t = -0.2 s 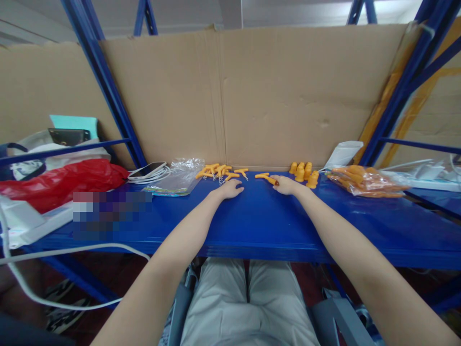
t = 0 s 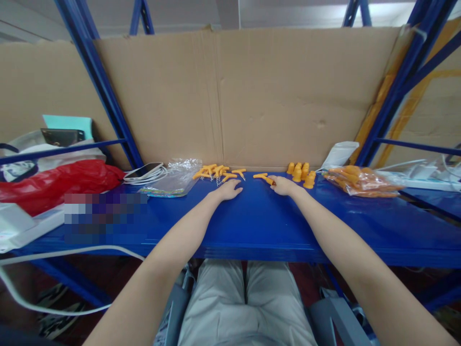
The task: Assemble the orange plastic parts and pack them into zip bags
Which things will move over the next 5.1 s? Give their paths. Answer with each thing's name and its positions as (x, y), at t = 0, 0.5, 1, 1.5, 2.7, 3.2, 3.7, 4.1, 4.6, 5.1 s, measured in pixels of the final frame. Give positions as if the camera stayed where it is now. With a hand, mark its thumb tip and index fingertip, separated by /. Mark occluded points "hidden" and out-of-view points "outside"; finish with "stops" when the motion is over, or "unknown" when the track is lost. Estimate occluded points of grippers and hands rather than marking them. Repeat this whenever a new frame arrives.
orange T-handle corkscrew: (240, 172) (240, 171) (254, 175) (244, 185) (243, 185) (244, 181) stops
orange plastic sleeve: (310, 181) (310, 181) hidden hidden hidden (289, 177) (269, 179) (270, 179) (263, 181) (263, 176)
left hand: (240, 188)/(242, 183) (241, 181)/(247, 180) (256, 182)/(259, 185) (242, 185)/(249, 176) (238, 191)/(238, 190) (240, 185)/(239, 182) (242, 185)/(240, 182) (243, 185)/(241, 181) stops
right hand: (271, 186)/(266, 177) (269, 183)/(270, 180) (295, 170)/(295, 166) (296, 174)/(300, 168) unknown

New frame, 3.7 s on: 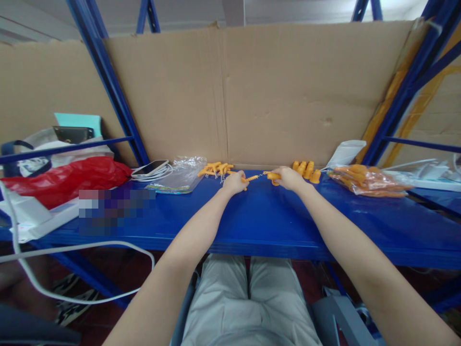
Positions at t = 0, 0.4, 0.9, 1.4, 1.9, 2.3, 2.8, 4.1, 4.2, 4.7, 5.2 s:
right hand: (276, 180)/(270, 175) (276, 179)/(271, 177) (271, 180)/(261, 173) (270, 178)/(262, 166) (267, 172)/(268, 174) (266, 178)/(272, 177) (265, 183)/(268, 178) (265, 181)/(263, 177) stops

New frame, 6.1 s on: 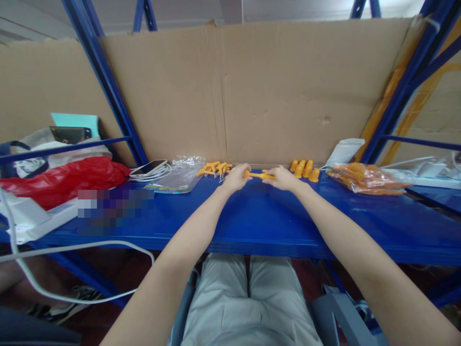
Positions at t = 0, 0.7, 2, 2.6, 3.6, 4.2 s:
orange T-handle corkscrew: (251, 175) (250, 175) (249, 174) (249, 177) (249, 177) (260, 169)
left hand: (251, 179)/(250, 173) (248, 178)/(250, 174) (247, 177)/(249, 173) (247, 179)/(249, 175) (249, 179)/(249, 175) (248, 175)/(248, 164)
right hand: (263, 180)/(261, 177) (264, 180)/(260, 176) (262, 179)/(260, 177) (263, 182)/(260, 179) (263, 181)/(260, 178) (267, 171)/(267, 165)

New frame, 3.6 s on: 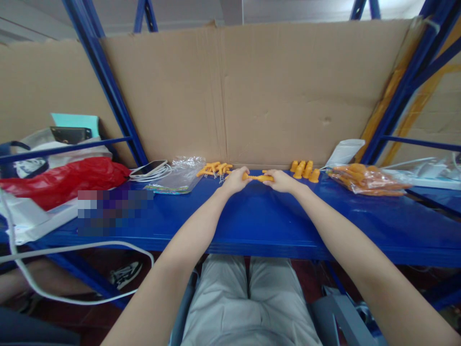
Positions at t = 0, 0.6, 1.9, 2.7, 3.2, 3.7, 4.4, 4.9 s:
orange T-handle corkscrew: (249, 178) (260, 169) (260, 174) stops
orange plastic sleeve: (266, 178) (272, 170) (263, 180) (265, 181) stops
orange T-handle corkscrew: hidden hidden (232, 174) (232, 174) (232, 174) (236, 175) (249, 186) (248, 187)
left hand: (249, 179)/(249, 176) (248, 175)/(248, 164) (259, 189)/(262, 183) (262, 190)/(266, 183) (254, 179)/(257, 182) (236, 182)/(237, 184) (243, 183)/(249, 181) (241, 186)/(245, 185)
right hand: (263, 182)/(260, 179) (267, 171)/(267, 166) (275, 179)/(269, 179) (278, 180)/(272, 177) (281, 181)/(270, 176) (297, 172)/(297, 165) (293, 176)/(294, 168) (287, 177)/(290, 171)

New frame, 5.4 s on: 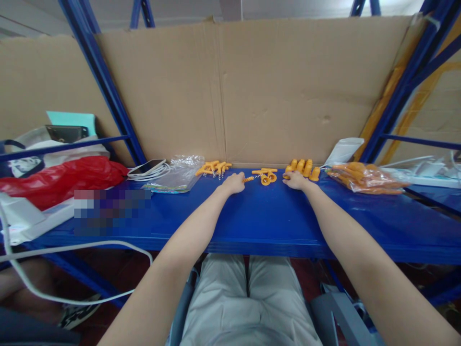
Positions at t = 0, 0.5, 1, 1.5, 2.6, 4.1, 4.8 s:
orange T-handle corkscrew: (247, 180) (246, 181) (246, 175) (248, 176) (245, 174) (247, 176) (238, 176)
orange plastic sleeve: (290, 172) (284, 171) (268, 172) (266, 175) (264, 172) (263, 174) (251, 184)

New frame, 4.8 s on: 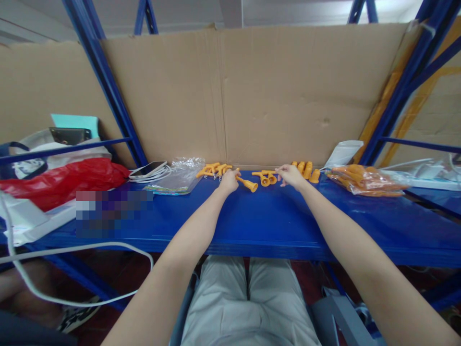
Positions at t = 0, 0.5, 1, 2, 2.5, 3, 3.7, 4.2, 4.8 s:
orange T-handle corkscrew: (238, 178) (244, 178) (251, 173) stops
orange T-handle corkscrew: hidden hidden (226, 168) (226, 168) (226, 168) (226, 168) (228, 170) (226, 168) (234, 171)
orange plastic sleeve: (315, 176) (315, 176) (315, 176) (312, 174) (311, 173) (295, 180) (287, 177) stops
left hand: (236, 181)/(241, 175) (250, 183)/(255, 179) (255, 190)/(259, 177) (235, 177)/(233, 168) (233, 182)/(228, 178) (237, 183)/(232, 181) (238, 183)/(238, 181) (226, 183)/(229, 176) (241, 178)/(244, 176)
right hand: (273, 169)/(275, 173) (282, 174)/(277, 172) (275, 182)/(266, 178) (306, 169)/(309, 163) (304, 175)/(310, 169) (294, 177)/(295, 171) (282, 181)/(280, 174) stops

